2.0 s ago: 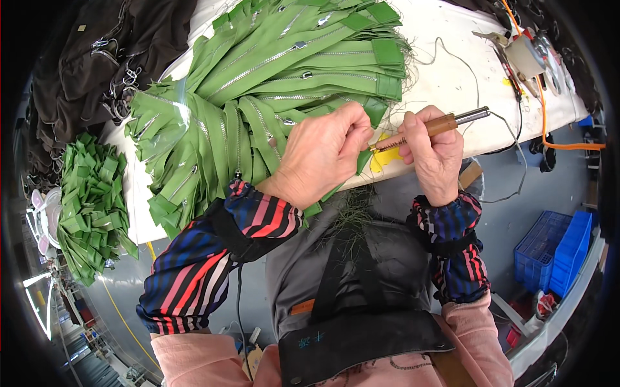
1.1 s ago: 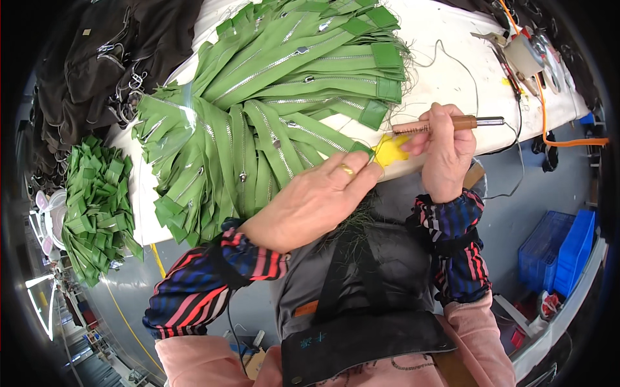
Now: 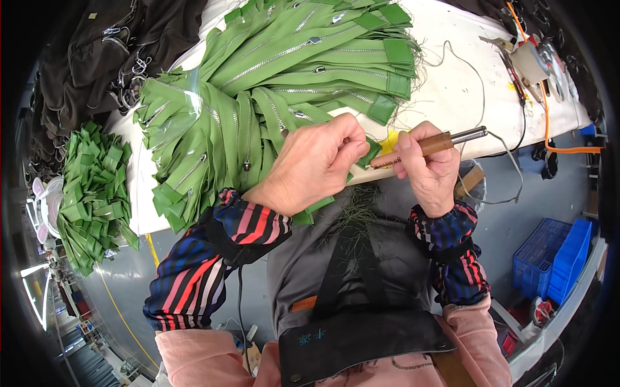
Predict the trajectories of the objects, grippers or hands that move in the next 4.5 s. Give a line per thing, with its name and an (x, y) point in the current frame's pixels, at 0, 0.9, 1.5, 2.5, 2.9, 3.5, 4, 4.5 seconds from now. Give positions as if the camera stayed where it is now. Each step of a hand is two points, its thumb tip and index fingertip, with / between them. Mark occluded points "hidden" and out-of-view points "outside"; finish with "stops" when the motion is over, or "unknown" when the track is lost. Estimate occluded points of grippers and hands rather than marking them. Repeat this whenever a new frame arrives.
wooden-handled soldering iron: (428, 146) (459, 145) (467, 138) (467, 133) (465, 133) (460, 120) (438, 117) (436, 118)
green zipper: (305, 117) (319, 125) hidden hidden hidden hidden hidden hidden
left hand: (359, 146)/(349, 148) (346, 199)/(338, 209) (334, 143)/(333, 131) (351, 176)/(359, 137) (362, 168)/(366, 155) (365, 137)/(358, 134) (365, 128)/(357, 130) unknown
right hand: (399, 136)/(399, 149) (461, 127)/(450, 138) (468, 121)/(457, 133) (469, 115)/(456, 126) (470, 114)/(456, 126) (451, 100)/(437, 113) (414, 103)/(411, 119) (412, 106)/(408, 118)

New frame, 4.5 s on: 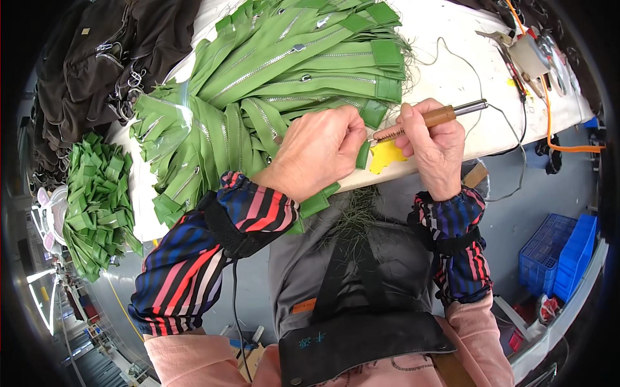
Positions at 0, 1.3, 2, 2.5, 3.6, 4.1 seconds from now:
wooden-handled soldering iron: (429, 120) (442, 136) (424, 136) (424, 136) (459, 128) (458, 129)
right hand: (404, 109)/(400, 121) (428, 119)/(417, 130) (395, 131)/(395, 147) (394, 132)/(393, 145) (458, 109)/(446, 122) (453, 111)/(440, 119)

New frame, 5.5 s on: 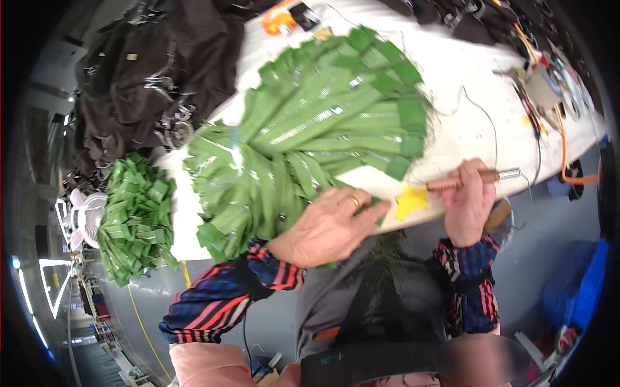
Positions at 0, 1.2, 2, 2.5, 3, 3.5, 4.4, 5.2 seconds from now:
wooden-handled soldering iron: (471, 179) (492, 179) (466, 184) (441, 186) (429, 191) (429, 191) (462, 178) (441, 183)
left hand: (367, 228)/(383, 205) (349, 196)/(365, 178) (382, 217)/(378, 208) (364, 208)/(363, 205) (366, 208)/(363, 204) (369, 207)/(366, 205) (378, 203)/(387, 192) (381, 180)/(377, 177)
right hand: (469, 163)/(459, 173) (495, 164)/(483, 172) (469, 166)/(458, 175) (422, 176)/(419, 188) (405, 185)/(403, 198) (403, 187)/(403, 197) (467, 159)/(452, 169) (415, 174)/(415, 184)

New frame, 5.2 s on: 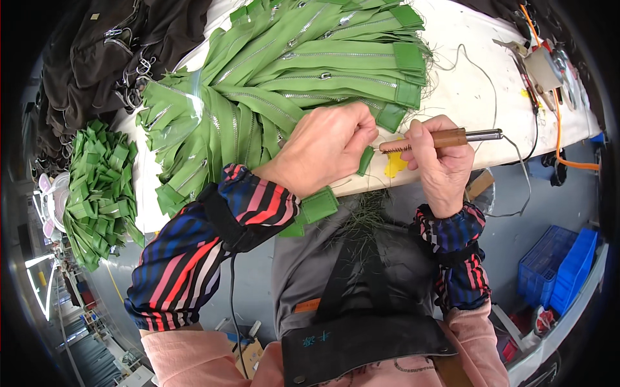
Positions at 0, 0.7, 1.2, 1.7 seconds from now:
wooden-handled soldering iron: (440, 139) (437, 139) (475, 147) (468, 138)
left hand: (369, 131)/(363, 129) (368, 131)/(363, 130) (336, 166)/(355, 144) (345, 135)/(341, 135)
right hand: (411, 126)/(409, 139) (406, 127)/(406, 139) (479, 129)/(466, 140) (469, 120)/(458, 131)

